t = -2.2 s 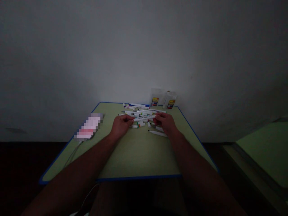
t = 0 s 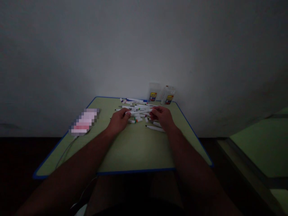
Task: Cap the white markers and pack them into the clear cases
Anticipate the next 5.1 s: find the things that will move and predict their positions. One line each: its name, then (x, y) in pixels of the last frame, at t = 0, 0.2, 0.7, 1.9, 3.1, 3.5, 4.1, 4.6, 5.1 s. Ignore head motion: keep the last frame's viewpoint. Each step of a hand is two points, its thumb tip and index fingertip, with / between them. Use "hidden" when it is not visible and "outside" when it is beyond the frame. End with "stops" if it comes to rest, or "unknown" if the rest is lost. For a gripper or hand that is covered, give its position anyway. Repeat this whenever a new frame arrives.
white marker with dark ends: (140, 112) (141, 112) (142, 113) (179, 81) (166, 95) stops
right hand: (150, 110)/(152, 110) (152, 109)/(152, 108) (153, 107)/(154, 108) (191, 74)/(193, 73) (168, 88)/(171, 87) (170, 89)/(170, 87) stops

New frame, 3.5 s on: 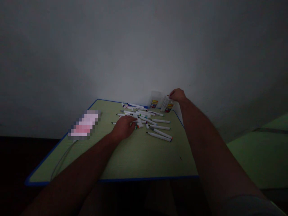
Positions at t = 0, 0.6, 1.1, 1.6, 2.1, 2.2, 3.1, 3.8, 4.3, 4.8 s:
left hand: (135, 123)/(138, 120) (135, 123)/(138, 120) (135, 122)/(137, 120) (135, 122)/(137, 120) (135, 122)/(137, 120) (135, 122)/(137, 120) (130, 119)/(132, 115) (119, 113)/(121, 110) (119, 113)/(121, 110) (121, 114)/(122, 112)
right hand: (169, 98)/(170, 96) (171, 98)/(169, 96) (171, 98)/(170, 96) (171, 98)/(169, 95) (171, 98)/(170, 95) (171, 98)/(170, 95) (166, 112)/(165, 112) (158, 132)/(156, 132) (157, 137)/(154, 136) (156, 132)/(155, 132)

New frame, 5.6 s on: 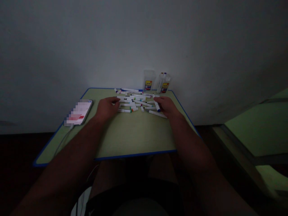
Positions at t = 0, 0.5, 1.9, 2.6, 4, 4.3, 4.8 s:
left hand: (119, 103)/(120, 100) (130, 108)/(133, 104) (139, 114)/(145, 111) (140, 115)/(142, 116) (130, 103)/(130, 102) (128, 103)/(129, 101) (127, 102)/(129, 101)

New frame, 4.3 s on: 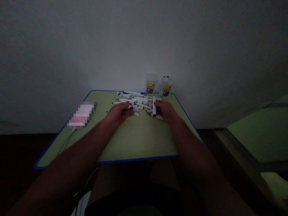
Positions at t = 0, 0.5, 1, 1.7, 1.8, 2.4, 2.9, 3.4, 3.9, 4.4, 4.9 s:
white marker with blue-violet ends: (154, 107) (154, 106) (154, 106) (154, 107) (153, 107) (153, 107) (153, 108) (151, 109) (151, 109) (151, 108) (147, 107)
right hand: (153, 104)/(152, 103) (153, 103)/(152, 102) (153, 103)/(153, 103) (152, 103)/(152, 103) (152, 103)/(152, 103) (152, 103)/(152, 104) (152, 107)/(149, 104) (150, 108)/(148, 107) (150, 108)/(149, 107) (151, 110)/(149, 106) (154, 106)/(153, 105)

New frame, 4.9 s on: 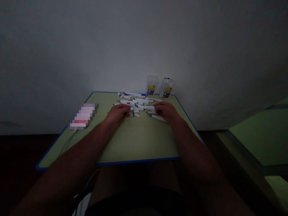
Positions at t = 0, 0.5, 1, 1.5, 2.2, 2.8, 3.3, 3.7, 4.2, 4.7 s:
white marker with blue-violet ends: (148, 108) (147, 109) (144, 110) (144, 111) (145, 108) (145, 107) (142, 108) stops

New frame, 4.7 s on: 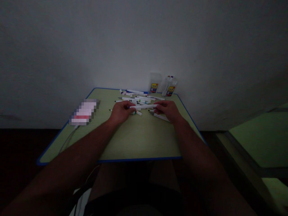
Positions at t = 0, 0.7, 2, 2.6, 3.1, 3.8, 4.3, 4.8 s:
white marker with blue-violet ends: (144, 106) (143, 106) (141, 105) (158, 96) (181, 75) (179, 76) (171, 86) (170, 87)
white marker cap with blue-violet end: (132, 107) (131, 107) (129, 105) (148, 96) (169, 80) hidden hidden hidden
right hand: (154, 106)/(154, 105) (154, 105)/(154, 104) (149, 109)/(151, 104) (167, 94)/(168, 92) (194, 68)/(199, 65) (185, 70)/(185, 66) (176, 78)/(176, 75) (175, 79)/(173, 78)

